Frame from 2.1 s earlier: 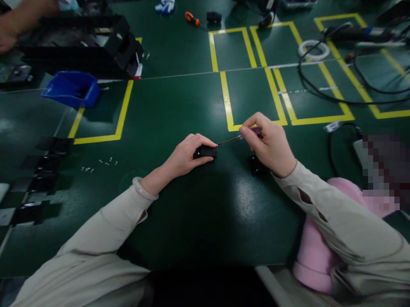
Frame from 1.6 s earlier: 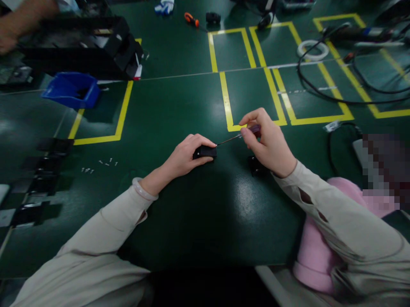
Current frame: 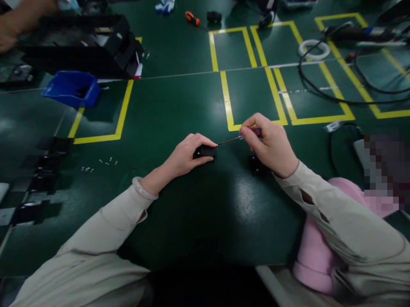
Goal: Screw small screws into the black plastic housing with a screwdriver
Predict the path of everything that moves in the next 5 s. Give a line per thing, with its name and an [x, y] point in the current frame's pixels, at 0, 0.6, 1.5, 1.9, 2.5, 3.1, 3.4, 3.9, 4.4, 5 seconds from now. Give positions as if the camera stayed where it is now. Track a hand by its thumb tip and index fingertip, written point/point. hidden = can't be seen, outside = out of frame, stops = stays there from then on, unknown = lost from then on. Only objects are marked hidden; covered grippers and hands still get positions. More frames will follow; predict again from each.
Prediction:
right hand: [240, 130]/[243, 133] [241, 131]/[241, 129] [241, 130]/[242, 133] [240, 130]/[243, 132] [241, 130]/[242, 129] [241, 130]/[240, 130] [240, 130]/[241, 134] [242, 131]/[236, 127] [241, 131]/[240, 128] [241, 131]/[239, 130]

